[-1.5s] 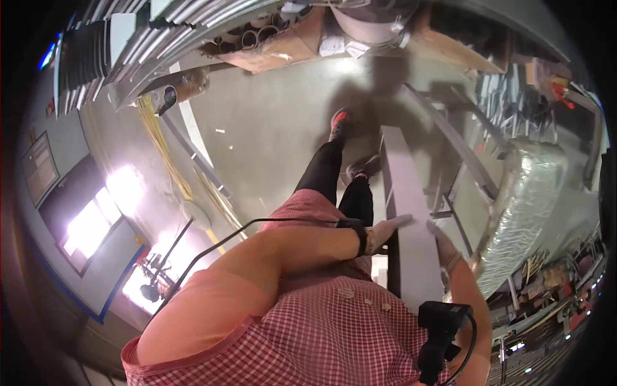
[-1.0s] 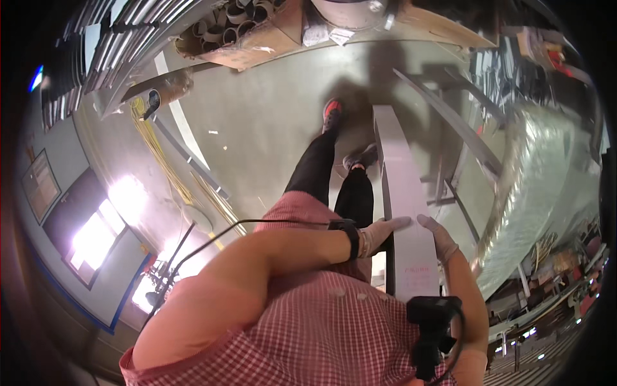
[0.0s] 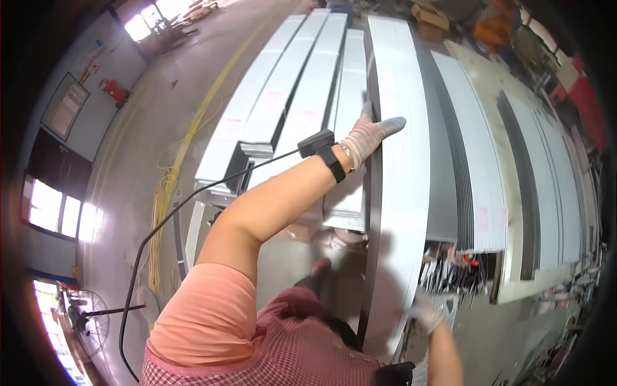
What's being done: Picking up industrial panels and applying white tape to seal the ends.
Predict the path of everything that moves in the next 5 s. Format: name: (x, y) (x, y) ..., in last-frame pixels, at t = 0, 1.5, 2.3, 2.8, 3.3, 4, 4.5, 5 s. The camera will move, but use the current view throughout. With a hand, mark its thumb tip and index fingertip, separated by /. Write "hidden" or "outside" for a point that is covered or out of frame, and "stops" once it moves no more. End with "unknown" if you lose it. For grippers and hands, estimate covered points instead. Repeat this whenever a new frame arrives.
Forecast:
bundle of long white panels: (397, 164) (376, 123) stops
bundle of long white panels: (463, 145) (465, 162) (458, 213) (468, 222) (450, 246) (463, 222) (456, 232) (462, 236)
roll of white tape: hidden hidden hidden (466, 284) (414, 274) (468, 265) (472, 277) (473, 272)
left hand: (397, 119)/(387, 112) (453, 216)/(441, 209) (446, 262)/(446, 257) (448, 299)/(445, 293) (420, 288)/(428, 281) (447, 288)/(449, 273) (448, 270)/(440, 265) (446, 292)/(436, 290)
right hand: (401, 312)/(400, 280) (474, 263)/(470, 261) (459, 283)/(456, 273) (464, 300)/(456, 291) (460, 277)/(450, 271) (462, 277)/(468, 262) (467, 281)/(464, 275) (469, 287)/(462, 276)

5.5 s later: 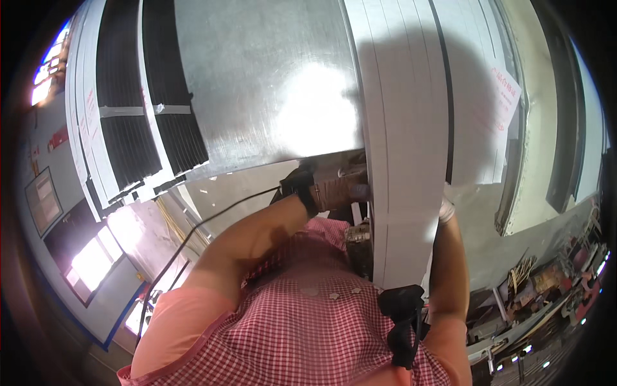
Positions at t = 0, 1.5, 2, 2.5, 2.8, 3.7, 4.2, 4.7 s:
bundle of long white panels: (407, 145) (402, 175) (401, 248) (413, 223) (406, 232) (389, 254) (301, 290) (299, 275)
roll of white tape: (360, 186) (434, 240) (466, 221) (382, 209) (338, 202) (441, 241) hidden hidden
left hand: (373, 192)/(384, 178) (379, 223)/(365, 191) (335, 233)/(341, 222) (378, 190)/(384, 190) (344, 202)/(346, 192) (373, 206)/(382, 184) (294, 223)/(307, 225) (322, 284)/(329, 290)
right hand: (419, 192)/(411, 171) (422, 250)/(430, 222) (450, 241)/(444, 228) (449, 212)/(458, 199) (380, 228)/(432, 193) (432, 244)/(432, 233) (323, 359)/(334, 339) (332, 288)/(328, 288)

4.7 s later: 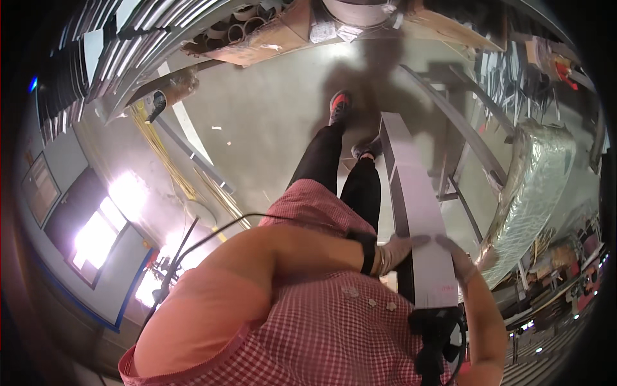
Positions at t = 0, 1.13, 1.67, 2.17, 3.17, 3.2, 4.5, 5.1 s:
bundle of long white panels: (415, 212) (533, 287) hidden hidden hidden hidden hidden hidden
right hand: (440, 234)/(426, 235) (425, 303)/(443, 277) unknown

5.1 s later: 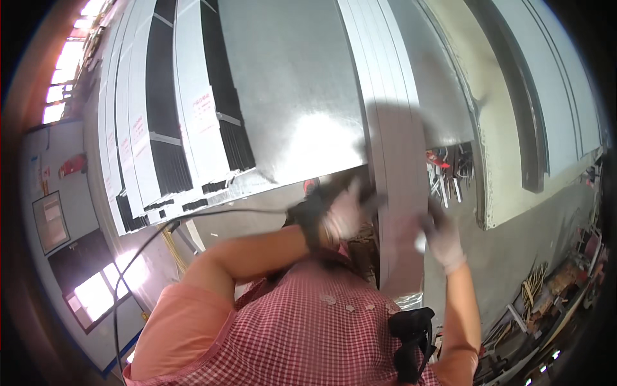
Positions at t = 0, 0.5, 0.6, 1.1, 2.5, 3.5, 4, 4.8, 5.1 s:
bundle of long white panels: (395, 145) (389, 172) (389, 172) (382, 164) (379, 223) (373, 215) (387, 231) (354, 255) (310, 297)
roll of white tape: (425, 230) (440, 218) (455, 193) (349, 194) (432, 213) (325, 201) (386, 201) hidden hidden
left hand: (379, 209)/(367, 196) (339, 231)/(339, 237) (342, 210)/(343, 213) (352, 202)/(358, 199) (361, 252)/(360, 231) (324, 198)/(335, 193) (362, 211)/(356, 177) (313, 222)/(325, 192) (272, 242)/(286, 236)
right hand: (421, 221)/(425, 199) (430, 230)/(425, 216) (442, 199)/(437, 190) (382, 220)/(411, 183) (406, 246)/(405, 223) (359, 212)/(387, 171) (373, 221)/(370, 202) (421, 224)/(417, 207) (351, 345)/(354, 331)

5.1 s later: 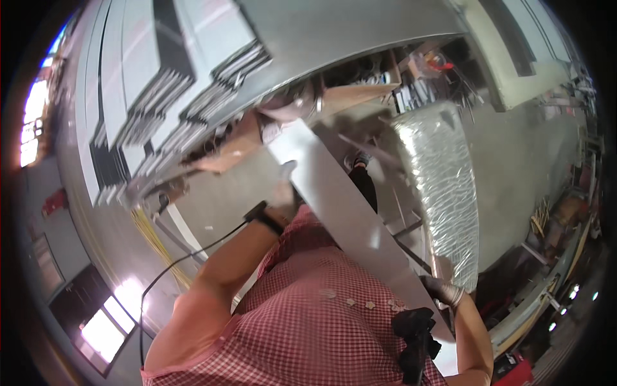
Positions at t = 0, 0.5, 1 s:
bundle of long white panels: (357, 227) (363, 256) (362, 258)
left hand: (294, 164)/(306, 162) (358, 250)/(367, 263) (362, 250)/(368, 259)
right hand: (418, 282)/(412, 269) (376, 255)/(370, 264) (370, 257)/(364, 263)

